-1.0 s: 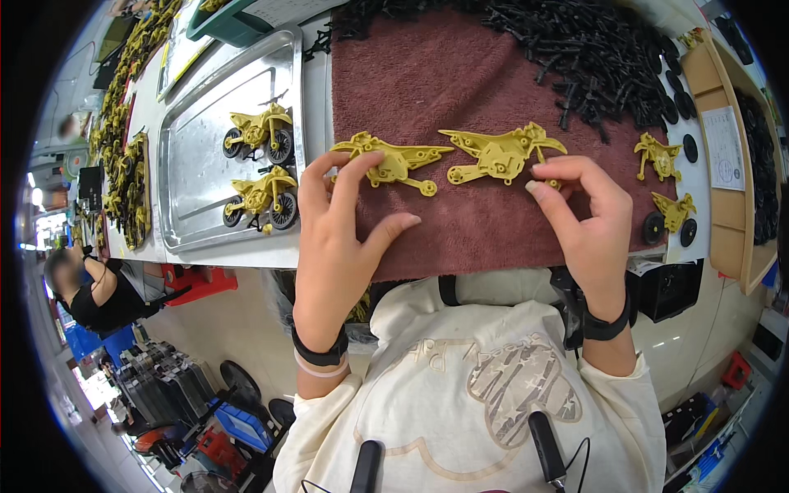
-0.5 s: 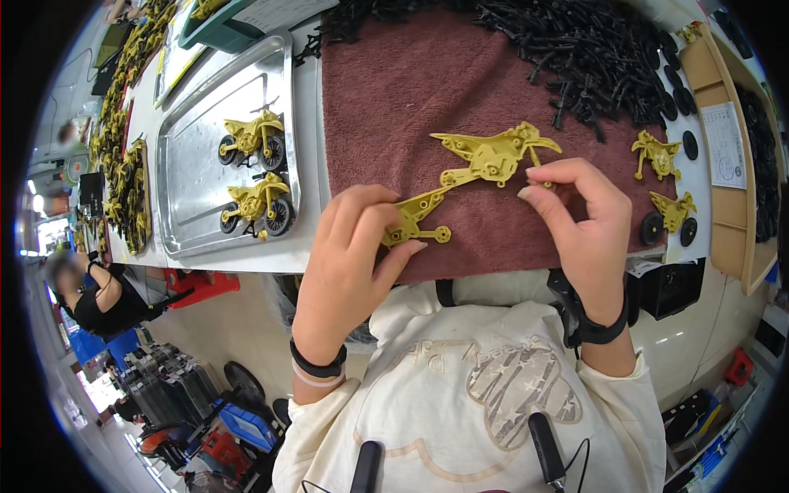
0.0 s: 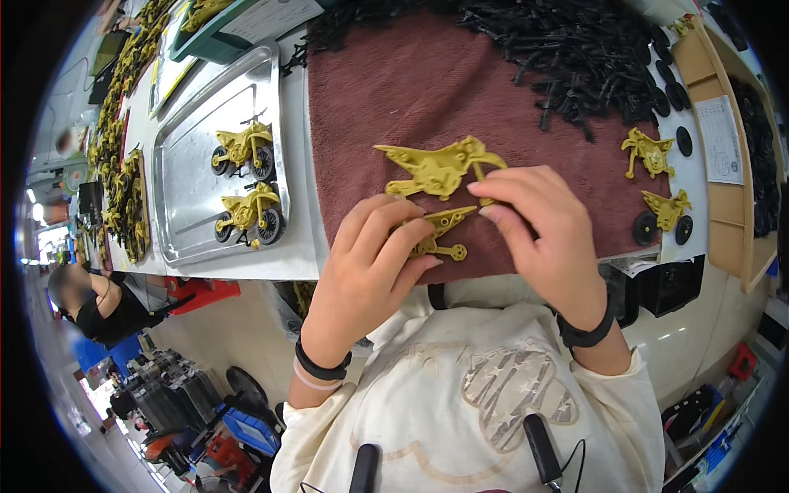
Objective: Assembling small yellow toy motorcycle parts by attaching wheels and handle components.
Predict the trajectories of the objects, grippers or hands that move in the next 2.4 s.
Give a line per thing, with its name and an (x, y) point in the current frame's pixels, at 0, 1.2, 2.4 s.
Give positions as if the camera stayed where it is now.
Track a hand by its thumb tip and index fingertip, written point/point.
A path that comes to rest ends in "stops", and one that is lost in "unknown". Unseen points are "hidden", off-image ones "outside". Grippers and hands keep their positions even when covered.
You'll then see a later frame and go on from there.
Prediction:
yellow motorcycle body half: (429, 234) (391, 213) (378, 224)
yellow motorcycle body half: (439, 169) (408, 169) (392, 169)
yellow motorcycle half with two black wheels: (666, 212) (664, 220) (521, 199)
left hand: (430, 263)/(428, 227) (406, 237)/(422, 172) (386, 239)/(397, 150)
right hand: (498, 210)/(488, 186) (662, 247)/(671, 210) (664, 190)/(658, 138)

